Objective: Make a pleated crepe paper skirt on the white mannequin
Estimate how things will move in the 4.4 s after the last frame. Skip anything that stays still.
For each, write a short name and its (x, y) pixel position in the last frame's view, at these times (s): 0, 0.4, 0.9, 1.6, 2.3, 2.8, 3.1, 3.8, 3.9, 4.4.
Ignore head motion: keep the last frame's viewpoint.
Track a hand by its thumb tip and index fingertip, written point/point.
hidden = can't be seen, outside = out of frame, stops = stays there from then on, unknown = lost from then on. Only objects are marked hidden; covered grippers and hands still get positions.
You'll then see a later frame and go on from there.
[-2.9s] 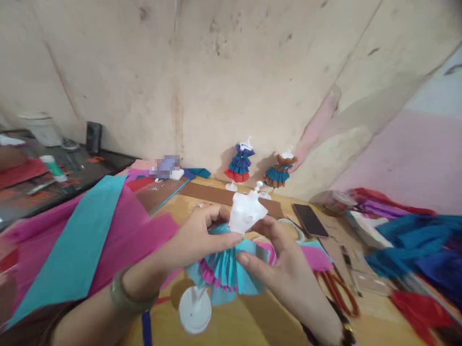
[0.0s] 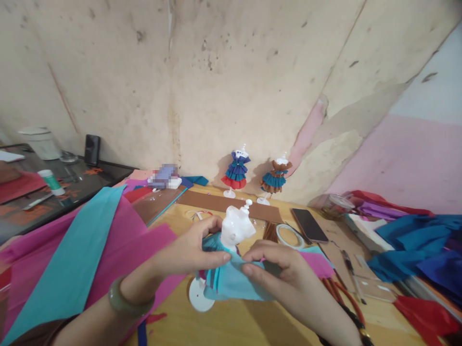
white mini mannequin with turquoise and pink skirt: (231, 237) (234, 239) (235, 237) (234, 238) (235, 238) (236, 239) (237, 243) (240, 246) stops
turquoise crepe paper strip: (235, 277) (235, 281) (235, 281) (236, 282) (236, 284) (237, 289) (237, 288) (240, 289) stops
left hand: (234, 257)/(233, 235) (232, 259)/(233, 235) (236, 258)/(234, 239) (234, 260)/(233, 240) (234, 262)/(234, 240) (235, 264)/(233, 242) (237, 267)/(236, 242) (238, 268)/(236, 245) stops
right hand: (240, 264)/(239, 274) (239, 265)/(234, 268) (237, 280)/(239, 281) (239, 268)/(238, 273) (239, 277)/(243, 286) (240, 286)/(244, 294) (239, 273)/(234, 278) (241, 266)/(242, 272) stops

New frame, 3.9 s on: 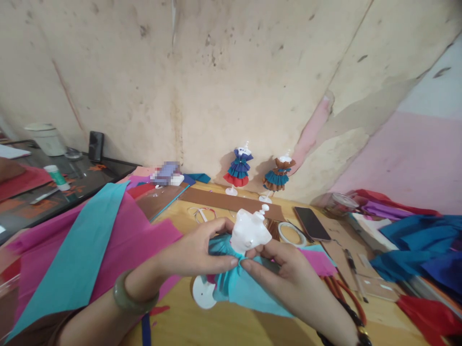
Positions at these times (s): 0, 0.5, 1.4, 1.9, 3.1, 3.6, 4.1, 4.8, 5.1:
white mini mannequin with turquoise and pink skirt: (243, 241) (243, 242) (243, 244) (228, 218) (219, 213) (217, 211) (218, 212) (234, 227) (234, 226)
turquoise crepe paper strip: (243, 283) (244, 283) (244, 285) (230, 252) (222, 243) (218, 242) (219, 242) (232, 262) (232, 262)
left hand: (240, 264)/(240, 242) (239, 264)/(239, 244) (243, 258)/(244, 248) (235, 226)/(235, 227) (226, 219)/(225, 220) (224, 215)/(222, 218) (225, 216)/(223, 219) (242, 237)/(244, 230) (241, 239)/(244, 229)
right hand: (244, 262)/(245, 267) (242, 262)/(247, 264) (240, 260)/(246, 263) (257, 270)/(240, 264) (246, 271)/(233, 275) (246, 266)/(231, 262) (245, 262)/(230, 259) (242, 246)/(248, 233) (239, 253)/(241, 222)

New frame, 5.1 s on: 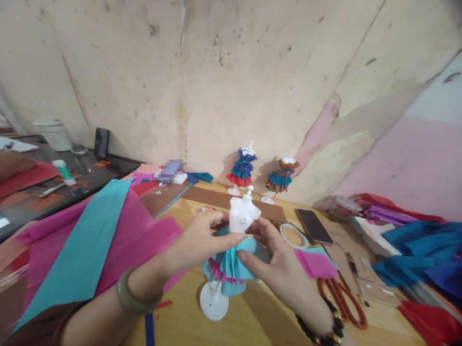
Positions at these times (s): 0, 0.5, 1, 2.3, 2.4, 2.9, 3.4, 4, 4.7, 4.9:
white mini mannequin with turquoise and pink skirt: (238, 225) (240, 226) (242, 232) (242, 230) (242, 230) (244, 232) (245, 235) (246, 235) (247, 235) (245, 232)
turquoise crepe paper strip: (235, 259) (238, 261) (242, 274) (244, 274) (244, 274) (245, 277) (244, 277) (243, 274) (243, 273) (242, 270)
left hand: (245, 237)/(248, 227) (246, 249)/(246, 225) (241, 255)/(244, 234) (242, 251)/(241, 234) (244, 252)/(241, 235) (243, 254)/(244, 236) (240, 257)/(248, 239) (240, 257)/(249, 243) (250, 250)/(250, 244) (247, 244)/(245, 243)
right hand: (242, 251)/(245, 221) (241, 248)/(247, 225) (251, 259)/(262, 260) (250, 260)/(248, 266) (251, 258)/(246, 263) (248, 257)/(244, 260) (246, 255)/(247, 259) (246, 255)/(248, 259) (247, 252)/(253, 260) (248, 248)/(251, 250)

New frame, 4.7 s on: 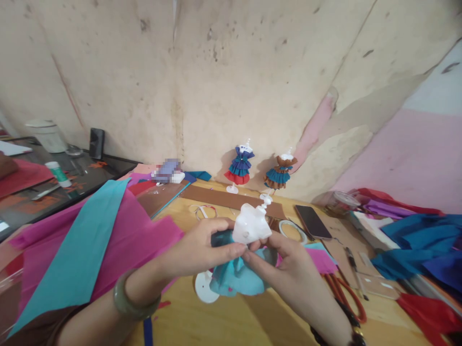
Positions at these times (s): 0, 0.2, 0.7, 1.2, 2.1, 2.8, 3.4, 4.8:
white mini mannequin with turquoise and pink skirt: (244, 234) (242, 230) (230, 216) (225, 213) (223, 210) (222, 210) (231, 215) (243, 237)
turquoise crepe paper strip: (240, 272) (239, 269) (233, 247) (226, 245) (225, 244) (226, 242) (228, 249) (229, 270)
left hand: (247, 249)/(248, 242) (244, 243)/(243, 241) (236, 224)/(238, 227) (231, 218)/(225, 229) (230, 215)/(227, 225) (229, 214)/(228, 225) (234, 224)/(233, 231) (241, 257)/(242, 239)
right hand: (245, 251)/(250, 258) (245, 246)/(249, 249) (250, 259)/(236, 256) (247, 265)/(232, 262) (250, 254)/(237, 246) (256, 262)/(243, 262) (243, 246)/(235, 242) (242, 260)/(240, 251)

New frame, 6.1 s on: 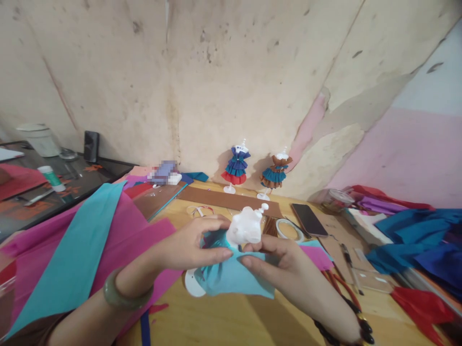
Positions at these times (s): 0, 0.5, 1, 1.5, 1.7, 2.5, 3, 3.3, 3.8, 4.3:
white mini mannequin with turquoise and pink skirt: (238, 235) (239, 234) (224, 209) (218, 203) (219, 203) (240, 227) (240, 225) (242, 226) (239, 226) (241, 230)
turquoise crepe paper strip: (233, 273) (237, 277) (240, 236) (238, 226) (239, 227) (239, 265) (240, 258) (239, 266) stops
left hand: (234, 255)/(234, 247) (233, 254)/(238, 245) (230, 224)/(228, 209) (227, 216)/(221, 205) (226, 216)/(221, 205) (239, 246)/(241, 223) (239, 243)/(240, 226) (246, 255)/(244, 227) (243, 254)/(243, 226) (243, 252)/(247, 230)
right hand: (241, 260)/(240, 263) (239, 272)/(237, 265) (262, 229)/(253, 214) (230, 247)/(228, 233) (245, 243)/(240, 227) (246, 253)/(244, 255) (245, 271)/(247, 250) (242, 261)/(245, 248) (243, 253)/(245, 252) (245, 248)/(243, 253)

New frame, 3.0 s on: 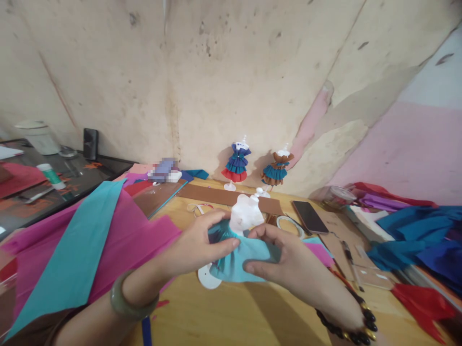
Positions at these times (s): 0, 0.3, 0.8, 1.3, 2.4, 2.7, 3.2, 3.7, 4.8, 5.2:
white mini mannequin with turquoise and pink skirt: (240, 222) (242, 224) (239, 224) (241, 227) (227, 209) (217, 202) (216, 201) (238, 223) (243, 226) (245, 227)
turquoise crepe paper strip: (240, 256) (239, 263) (241, 260) (240, 263) (241, 238) (237, 219) (233, 221) (243, 262) (242, 269) (242, 269)
left hand: (239, 241)/(240, 224) (246, 253)/(244, 225) (243, 251)/(243, 223) (242, 250)/(247, 227) (232, 225)/(232, 214) (226, 212)/(222, 204) (226, 211)/(222, 204) (242, 242)/(247, 225) (243, 246)/(251, 226) (244, 249)/(253, 230)
right hand: (245, 268)/(247, 248) (242, 258)/(245, 245) (243, 250)/(245, 249) (245, 245)/(243, 250) (254, 233)/(255, 209) (243, 228)/(263, 197) (239, 233)/(246, 207) (248, 241)/(252, 240) (247, 247)/(246, 251) (246, 245)/(250, 248)

